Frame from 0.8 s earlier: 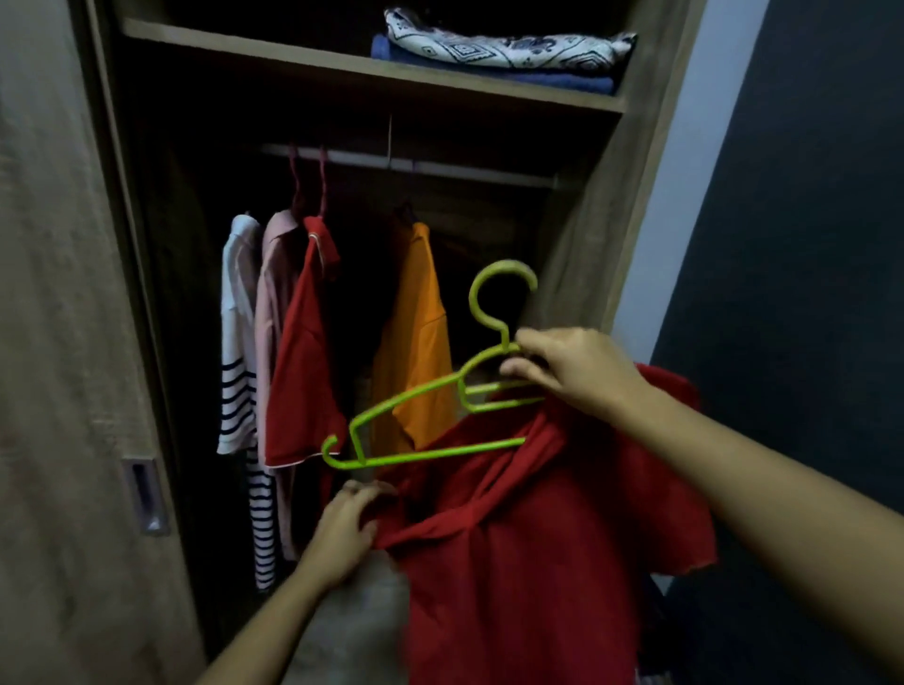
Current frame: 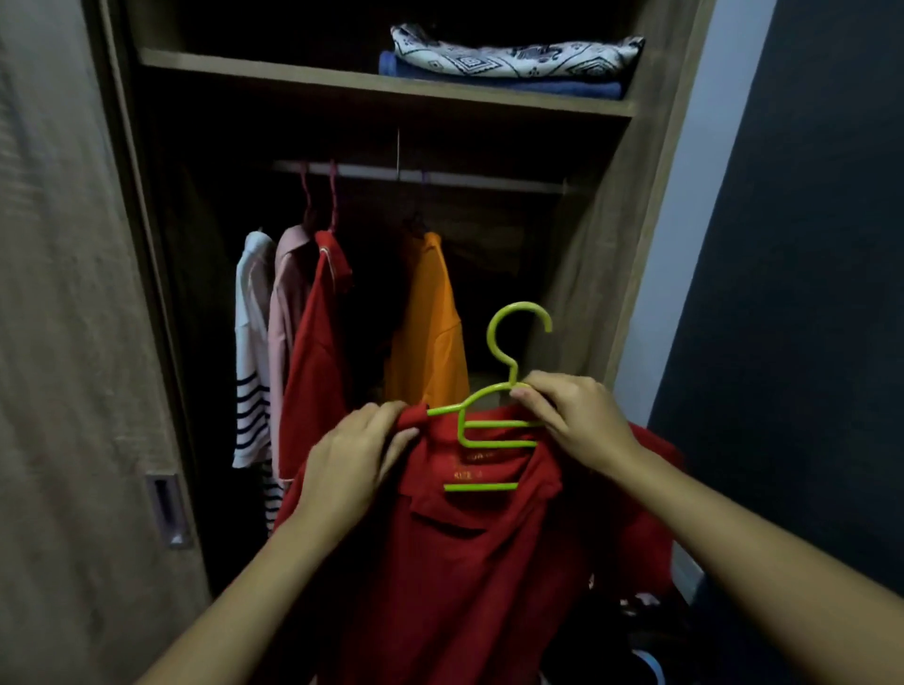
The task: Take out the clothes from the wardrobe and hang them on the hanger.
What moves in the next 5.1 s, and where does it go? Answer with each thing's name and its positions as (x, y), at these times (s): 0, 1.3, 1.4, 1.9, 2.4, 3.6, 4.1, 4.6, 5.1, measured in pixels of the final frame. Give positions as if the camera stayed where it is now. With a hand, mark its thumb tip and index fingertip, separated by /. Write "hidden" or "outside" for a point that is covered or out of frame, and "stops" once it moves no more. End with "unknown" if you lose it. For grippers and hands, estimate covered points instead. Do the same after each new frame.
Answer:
red polo shirt with yellow-trimmed collar: (459, 572) (395, 526) (394, 528) (392, 519) (451, 503) (510, 340) (503, 347) stops
lime green plastic hanger: (501, 417) (378, 354) (374, 367) (418, 347) (501, 324) (494, 220) (485, 225) stops
red white-trimmed shirt on pink hanger: (316, 370) (316, 370) (316, 370) (316, 370) (316, 370) (316, 370) (316, 370) (339, 300) (353, 336)
orange shirt: (428, 339) (428, 339) (428, 339) (428, 339) (428, 339) (411, 302) (399, 322) stops
left hand: (419, 428)/(406, 412) (237, 406)/(258, 400) (229, 412)/(253, 400) (288, 370)/(291, 376) (450, 362)/(433, 367) (468, 281)/(440, 245) (363, 234)/(325, 193) (362, 276)/(345, 243) (366, 364)/(365, 362)
right hand: (514, 389)/(519, 399) (565, 343)/(544, 354) (582, 330)/(561, 334) (533, 348)/(526, 334) (480, 318)/(478, 329) (499, 242)/(500, 242) (407, 256)/(405, 226) (400, 281)/(397, 249) (419, 359)/(436, 325)

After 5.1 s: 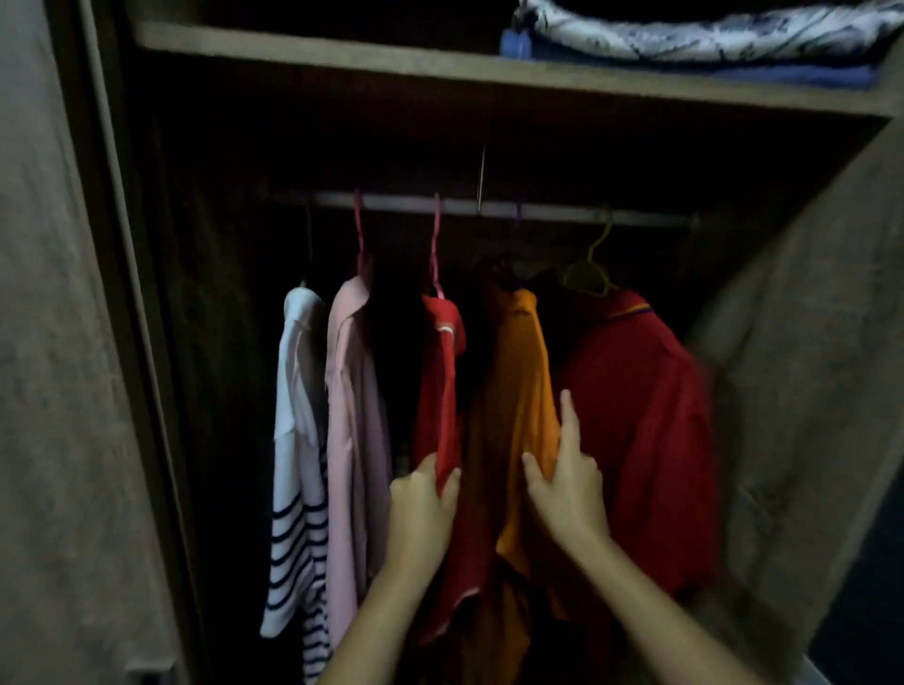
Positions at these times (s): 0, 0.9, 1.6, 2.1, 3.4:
red white-trimmed shirt on pink hanger: (444, 445) (426, 506) (426, 506) (426, 506) hidden
orange shirt: (516, 438) (521, 532) (521, 532) (521, 532) hidden
wooden sliding wardrobe door: (59, 410) (59, 410) outside outside (482, 476)
left hand: (452, 476)/(447, 469) (377, 636)/(334, 581) outside/(106, 647) outside/(158, 599) (676, 656)/(718, 609)
right hand: (527, 467)/(547, 415) outside/(475, 621) outside outside outside

